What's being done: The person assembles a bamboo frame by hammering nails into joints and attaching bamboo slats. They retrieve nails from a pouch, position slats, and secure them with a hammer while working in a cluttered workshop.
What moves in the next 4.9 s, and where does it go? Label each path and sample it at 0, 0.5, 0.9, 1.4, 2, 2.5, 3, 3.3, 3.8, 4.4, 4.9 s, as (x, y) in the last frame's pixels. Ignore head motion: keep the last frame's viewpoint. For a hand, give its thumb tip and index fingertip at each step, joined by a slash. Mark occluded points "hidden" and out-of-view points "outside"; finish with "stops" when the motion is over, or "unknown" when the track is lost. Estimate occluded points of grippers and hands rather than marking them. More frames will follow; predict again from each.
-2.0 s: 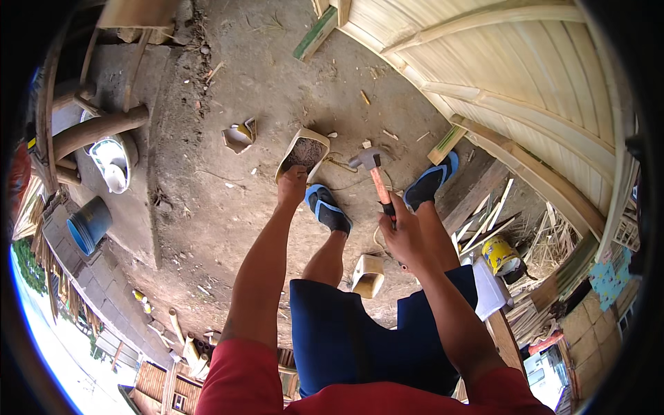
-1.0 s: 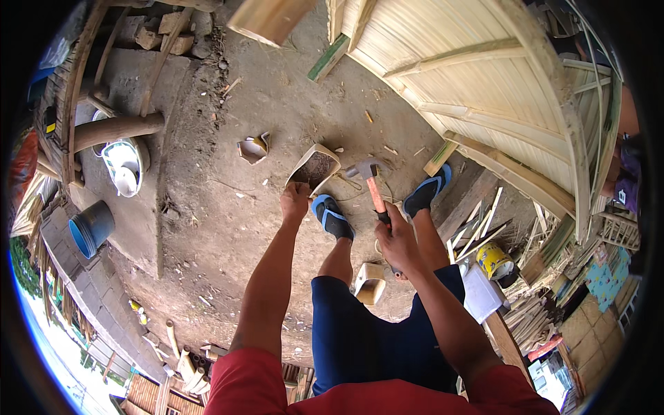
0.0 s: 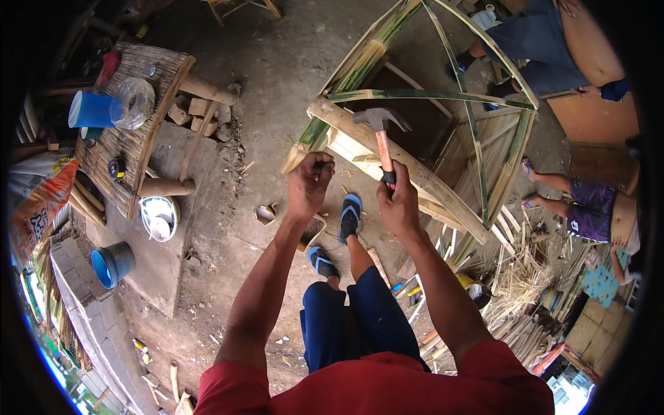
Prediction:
claw hammer with orange and black handle: (384, 148) (390, 119) (384, 95) (368, 101) (378, 100) (377, 95) (331, 226) (314, 227) (318, 221) (317, 218) (315, 239)
left hand: (330, 165)/(330, 160) (337, 97)/(335, 91) (338, 97)/(336, 93) (339, 101)/(337, 94) (340, 109)/(329, 94) (314, 135)/(306, 111) (271, 221)/(272, 217) (287, 233)/(286, 230) (301, 209)/(302, 207) (304, 210)/(304, 208) (246, 175)/(246, 172)
right hand: (381, 183)/(390, 162) (392, 151)/(399, 128) (397, 135)/(396, 93) (386, 137)/(375, 95) (386, 129)/(382, 86) (380, 134)/(376, 90) (322, 247)/(334, 225) (305, 240)/(314, 229) (309, 233)/(320, 224) (308, 233)/(319, 222) (316, 256)/(317, 244)

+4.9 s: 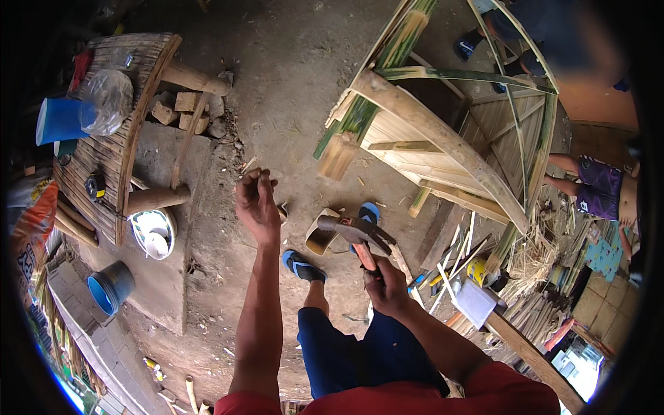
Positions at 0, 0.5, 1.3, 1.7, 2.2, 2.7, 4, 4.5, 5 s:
claw hammer with orange and black handle: (363, 252) (465, 124) (443, 76) (449, 93) (431, 72) (466, 209) (379, 365) stops
left hand: (263, 179)/(262, 174) (375, 71)/(371, 67) (377, 77)/(374, 72) (358, 79)/(360, 63) (354, 79)/(353, 61) unknown
right hand: (366, 273)/(367, 258) (476, 168)/(477, 124) (463, 128)/(456, 74) (455, 130)/(448, 75) (441, 132)/(449, 75) (463, 246)/(473, 216) (372, 372)/(375, 366) stops

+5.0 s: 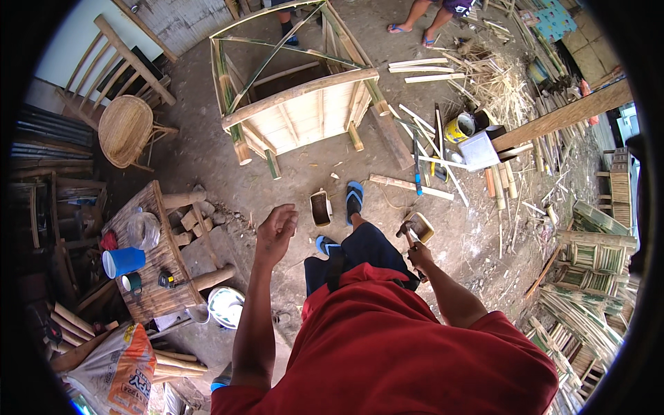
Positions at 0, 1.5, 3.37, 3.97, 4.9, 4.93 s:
claw hammer with orange and black handle: (411, 241) (394, 223) hidden hidden (377, 168) (377, 168)
cream plastic nail container with rope handle: (321, 209) (321, 209) (364, 183) (374, 161) (400, 140) (400, 140)
left hand: (295, 217)/(292, 208) (302, 259)/(301, 255) (354, 183)/(355, 171) (365, 164)/(362, 153) (378, 120)/(372, 118) (377, 118)/(371, 115)
right hand: (409, 251)/(411, 248) (401, 239)/(399, 232) (427, 219)/(429, 219) (416, 163)/(415, 162) (396, 118)/(393, 110) (395, 116)/(391, 108)

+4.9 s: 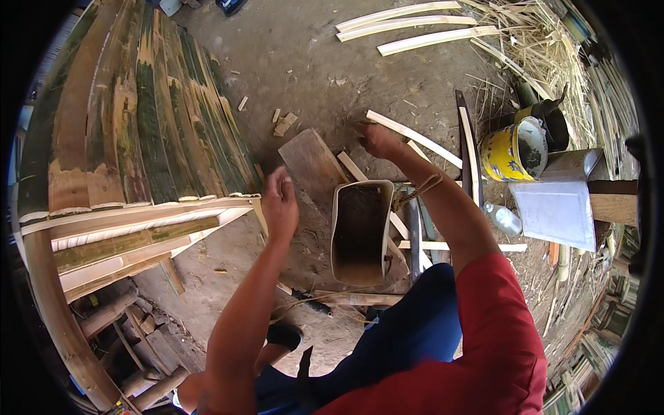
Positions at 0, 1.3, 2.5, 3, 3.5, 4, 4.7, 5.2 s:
left hand: (295, 177)/(285, 166) (316, 163)/(296, 145) stops
right hand: (362, 140)/(352, 121) (368, 128)/(363, 124) (395, 108)/(394, 107) (383, 139)/(382, 133) (392, 102)/(391, 98) (371, 129)/(359, 118) (375, 133)/(365, 128) (373, 133)/(370, 128)

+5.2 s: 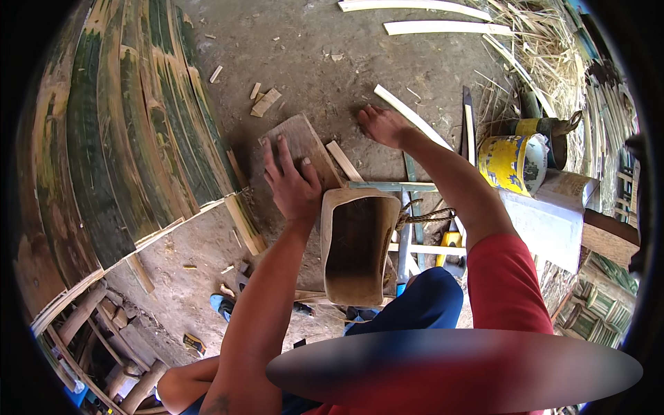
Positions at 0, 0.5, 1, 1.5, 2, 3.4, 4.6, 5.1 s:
right hand: (367, 124)/(365, 118) (374, 222)/(370, 212) (375, 126)/(368, 120) (367, 130)/(360, 120) (363, 125)/(360, 121) (337, 109)/(338, 105) (362, 66)/(358, 57) (354, 62)/(358, 60)

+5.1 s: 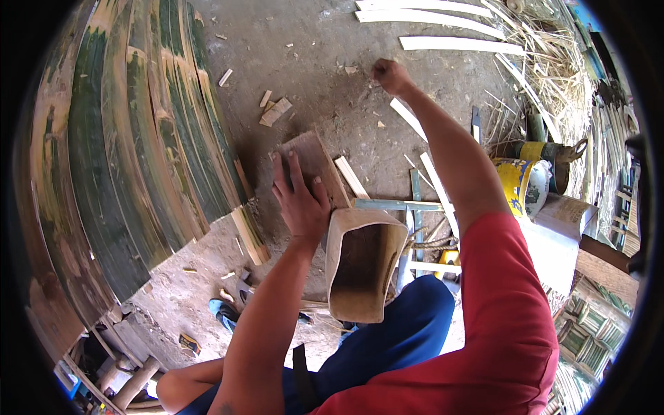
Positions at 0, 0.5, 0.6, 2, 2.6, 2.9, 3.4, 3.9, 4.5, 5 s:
right hand: (368, 76)/(371, 73) (406, 254)/(403, 231) (446, 260)/(447, 240) unknown

